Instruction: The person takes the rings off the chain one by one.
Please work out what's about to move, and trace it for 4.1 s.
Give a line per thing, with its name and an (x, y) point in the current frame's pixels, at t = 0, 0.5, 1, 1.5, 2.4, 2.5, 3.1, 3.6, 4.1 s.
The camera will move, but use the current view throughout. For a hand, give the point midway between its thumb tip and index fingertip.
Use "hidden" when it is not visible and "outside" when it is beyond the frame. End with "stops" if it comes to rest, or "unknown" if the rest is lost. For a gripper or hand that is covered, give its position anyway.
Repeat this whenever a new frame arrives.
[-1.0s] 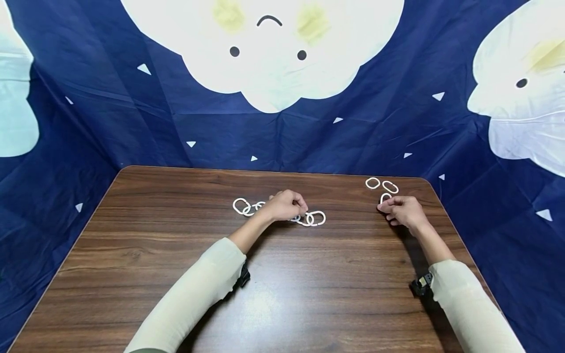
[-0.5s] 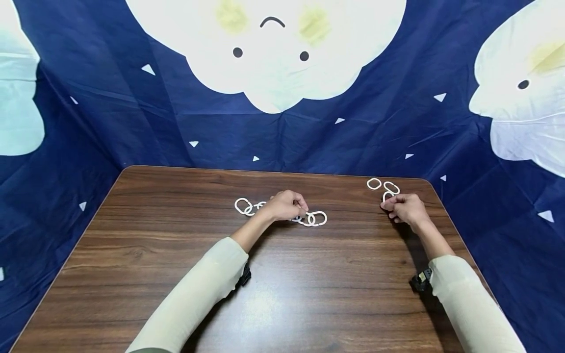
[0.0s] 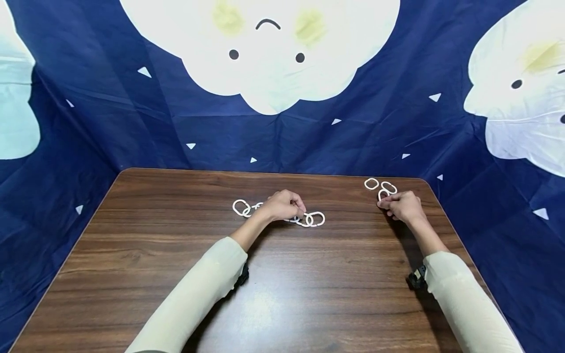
right hand: (374, 204) (373, 205) (373, 205) (365, 205) (327, 212) (325, 211) (313, 212) stops

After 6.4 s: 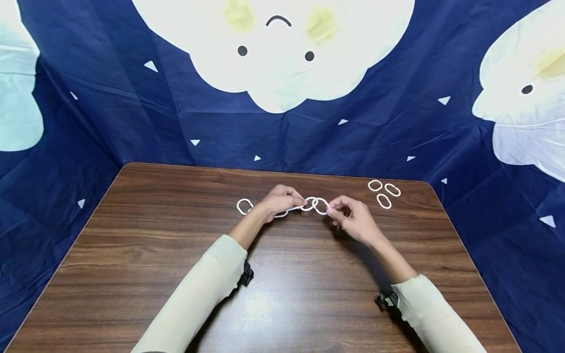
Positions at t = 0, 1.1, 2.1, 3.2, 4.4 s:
white plastic ring: (321, 206) (349, 208) (367, 201) stops
white plastic ring: (309, 204) (310, 210) (310, 215) stops
right hand: (321, 212) (349, 214) (362, 208) (362, 207) (349, 217)

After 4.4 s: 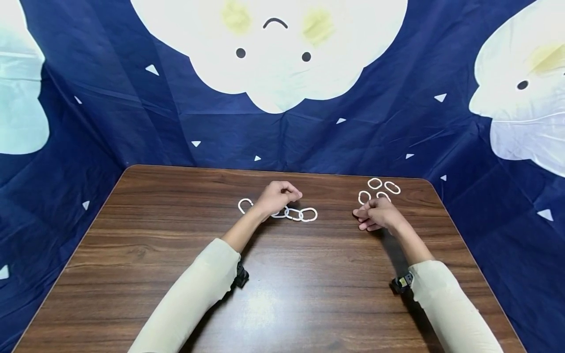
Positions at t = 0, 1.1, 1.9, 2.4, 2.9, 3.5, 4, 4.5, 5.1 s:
white plastic ring: (308, 215) (308, 214) (308, 212) (310, 207) (311, 207) (312, 203) (308, 204) stops
white plastic ring: (294, 215) (294, 215) (295, 210) (295, 206) (297, 210) (299, 205) stops
left hand: (293, 197) (285, 210) (284, 209) (283, 204) (286, 211) (285, 207) stops
right hand: (349, 215) (308, 213) (307, 211) (309, 206) (309, 206) (310, 205) (305, 206) stops

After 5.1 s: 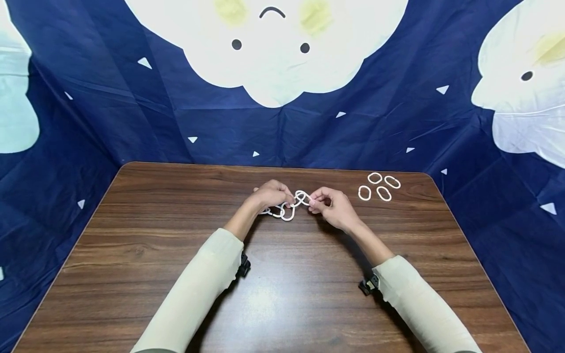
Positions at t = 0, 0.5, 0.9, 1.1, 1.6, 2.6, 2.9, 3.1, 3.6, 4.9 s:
white plastic ring: (304, 198) (313, 198) (321, 202) (325, 204) (340, 204) (345, 191) (345, 187) (344, 185) stops
white plastic ring: (298, 199) (298, 201) (299, 203) (300, 205) (299, 207) (301, 208) (301, 208) (300, 208) (301, 208) (300, 214)
right hand: (302, 202) (313, 201) (322, 205) (326, 207) (339, 208) (343, 193) (342, 190) (342, 189) (342, 185) (323, 199)

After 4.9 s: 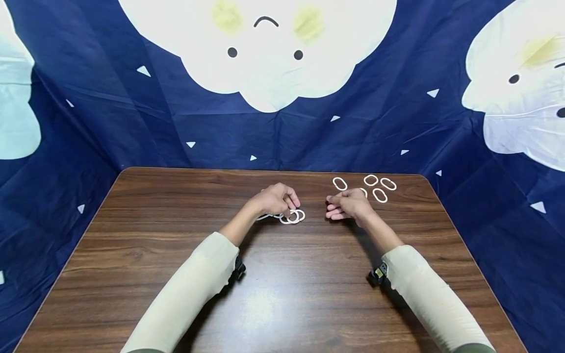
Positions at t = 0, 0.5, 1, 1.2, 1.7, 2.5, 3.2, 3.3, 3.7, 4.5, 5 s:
left hand: (285, 214) (283, 210) (275, 213) (275, 213) (274, 212) (272, 211) (271, 211) (271, 211) (275, 207) stops
right hand: (320, 201) (309, 210) (294, 216) (295, 217) (297, 217) (297, 214) (298, 213) (298, 212) (300, 211) (301, 210) (296, 208)

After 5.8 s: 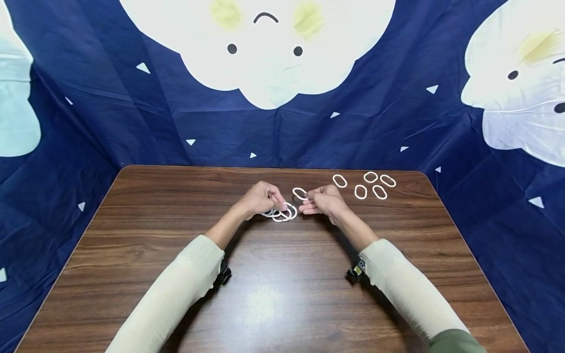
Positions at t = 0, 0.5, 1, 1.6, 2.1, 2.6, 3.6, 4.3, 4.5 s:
white plastic ring: (300, 194) (311, 196) (323, 197) (332, 197) (336, 189) (340, 183) stops
right hand: (298, 197) (308, 199) (319, 199) (329, 198) (335, 192) (337, 187) (331, 198) (314, 211) (307, 216)

